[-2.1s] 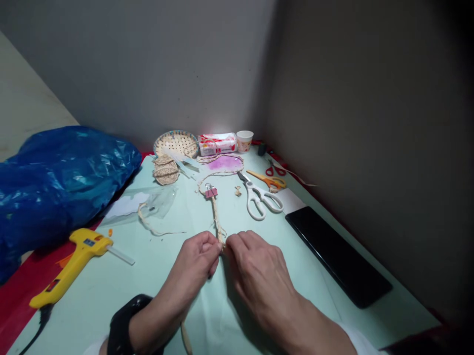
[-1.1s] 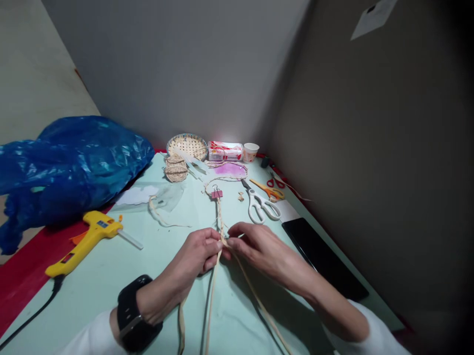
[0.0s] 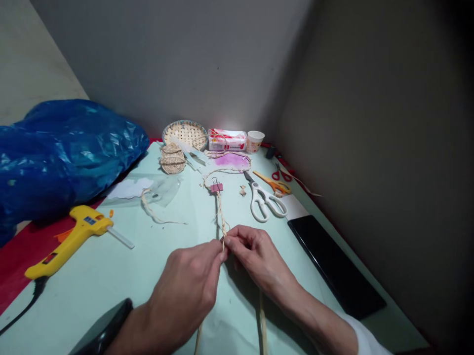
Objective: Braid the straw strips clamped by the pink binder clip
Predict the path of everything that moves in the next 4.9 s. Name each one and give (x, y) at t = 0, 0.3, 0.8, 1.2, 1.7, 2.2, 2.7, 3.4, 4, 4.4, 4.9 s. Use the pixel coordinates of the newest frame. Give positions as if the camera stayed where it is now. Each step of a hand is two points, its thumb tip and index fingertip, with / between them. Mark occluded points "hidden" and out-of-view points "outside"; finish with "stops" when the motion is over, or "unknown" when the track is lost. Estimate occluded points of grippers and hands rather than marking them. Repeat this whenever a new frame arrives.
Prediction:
left hand: (224, 253)/(220, 273) (228, 285)/(237, 290) (233, 237)/(229, 244) (232, 242)/(226, 245) (230, 245)/(229, 253) (231, 249)/(230, 251) (228, 246)/(220, 241) (219, 246)/(211, 269) (232, 289)/(240, 285) (235, 242)/(229, 248) (233, 243)/(227, 252)
right hand: (225, 237)/(223, 254) (225, 237)/(221, 252) (226, 234)/(227, 249) (228, 241)/(224, 253) (236, 267)/(225, 267) (239, 240)/(232, 245) (222, 244)/(227, 265) (227, 243)/(222, 260) (228, 243)/(225, 262) (230, 240)/(227, 262) (227, 248)/(227, 265)

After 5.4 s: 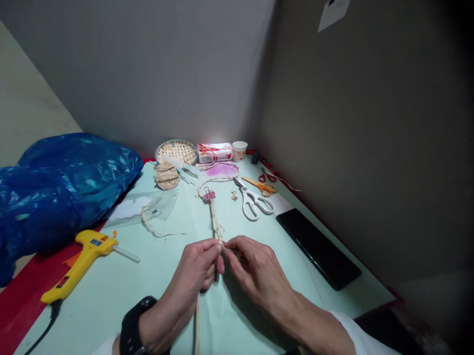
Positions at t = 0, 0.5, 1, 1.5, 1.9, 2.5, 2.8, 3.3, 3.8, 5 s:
braided straw strips: (219, 238) (218, 244) (216, 245) (212, 245) (213, 248) (217, 252) (218, 246) (216, 242) (211, 244) (213, 235)
left hand: (226, 240)/(224, 257) (227, 249)/(228, 251) (226, 254)/(226, 247) (223, 254)/(221, 260) (218, 257)/(213, 246) (222, 281)/(228, 280) (224, 262)/(224, 268) (231, 255)/(225, 258) (222, 252)/(211, 268) (217, 252)/(207, 268)
right hand: (228, 251)/(225, 260) (231, 271)/(222, 268) (237, 276)/(234, 281) (215, 249)/(215, 255) (215, 253)/(215, 259) (219, 256)/(217, 266) (221, 254)/(224, 264) (220, 259)/(216, 274) (227, 251)/(228, 262) (202, 182)/(205, 186)

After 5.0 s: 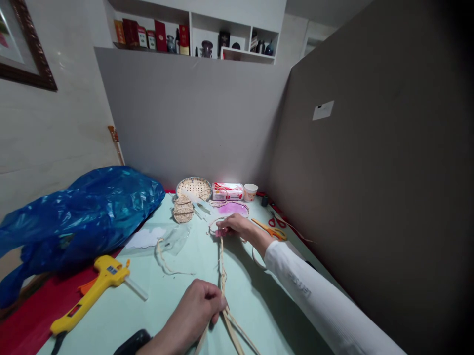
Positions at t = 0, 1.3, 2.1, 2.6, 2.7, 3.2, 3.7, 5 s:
braided straw strips: (222, 280) (209, 260) (210, 266) (212, 282) (212, 286) (212, 274) (217, 272) (213, 292)
left hand: (226, 301)/(216, 319) (215, 269)/(204, 281) (215, 277)/(205, 290) (220, 291)/(205, 306) (220, 292)/(205, 307) (216, 292)/(207, 304) (221, 288)/(214, 303) (208, 300)/(208, 312)
right hand: (216, 220)/(218, 224) (222, 220)/(225, 222) (221, 234)/(222, 227) (225, 235)/(220, 226) (229, 236)/(223, 225) (216, 286)/(212, 282) (220, 290)/(216, 287) (215, 292)/(212, 303)

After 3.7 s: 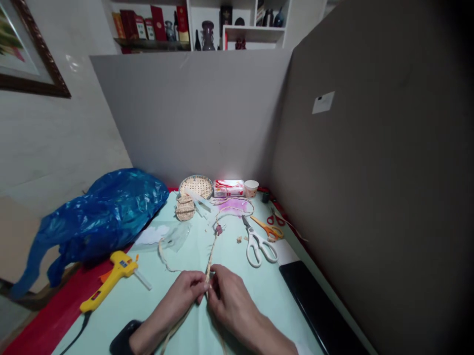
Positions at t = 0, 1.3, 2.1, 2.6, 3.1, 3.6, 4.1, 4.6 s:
braided straw strips: (209, 268) (205, 286) (210, 281) (209, 284) (210, 282) (210, 281) (206, 289) (208, 281)
left hand: (211, 283)/(205, 295) (199, 293)/(200, 302) (215, 293)/(211, 292) (212, 296)/(209, 294) (213, 295)/(204, 297) (215, 296)/(205, 299) (211, 298)/(207, 300) (210, 298)/(205, 304)
right hand: (211, 284)/(208, 281) (206, 286)/(204, 294) (206, 289)/(207, 297) (213, 290)/(214, 297) (212, 290)/(213, 293) (219, 313)/(211, 306) (222, 292)/(225, 292) (211, 287)/(212, 302)

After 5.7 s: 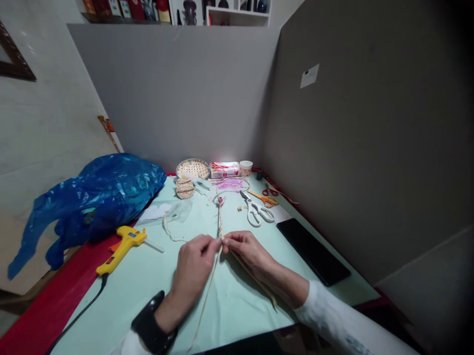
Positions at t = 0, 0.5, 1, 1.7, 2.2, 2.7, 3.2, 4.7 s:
left hand: (221, 242)/(221, 253) (229, 244)/(221, 247) (225, 247)/(219, 254) (227, 249)/(221, 251) (222, 250)/(219, 247) (218, 254)/(220, 266) (220, 252)/(216, 265) (227, 251)/(216, 261)
right hand: (222, 241)/(224, 251) (221, 244)/(221, 251) (230, 251)/(231, 259) (225, 245)/(223, 245) (222, 246)/(222, 263) (221, 247)/(220, 260) (220, 244)/(217, 251) (233, 276)/(220, 267)

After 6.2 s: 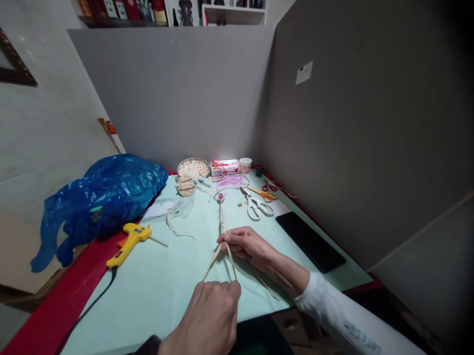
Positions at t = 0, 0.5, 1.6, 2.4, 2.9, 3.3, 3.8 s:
braided straw strips: (224, 240) (224, 229) (222, 236) (222, 238) (221, 239) (224, 240) (225, 238)
left hand: (232, 298)/(235, 312) (233, 234)/(228, 243) (229, 247)/(228, 249) (226, 249)/(222, 247) (231, 278)/(234, 286) (219, 240)/(220, 239) (231, 243)/(230, 247)
right hand: (221, 236)/(218, 243) (223, 239)/(227, 246) (223, 268)/(220, 270) (224, 243)/(227, 260) (224, 241)/(219, 252) (225, 243)/(229, 252) (231, 242)/(227, 255)

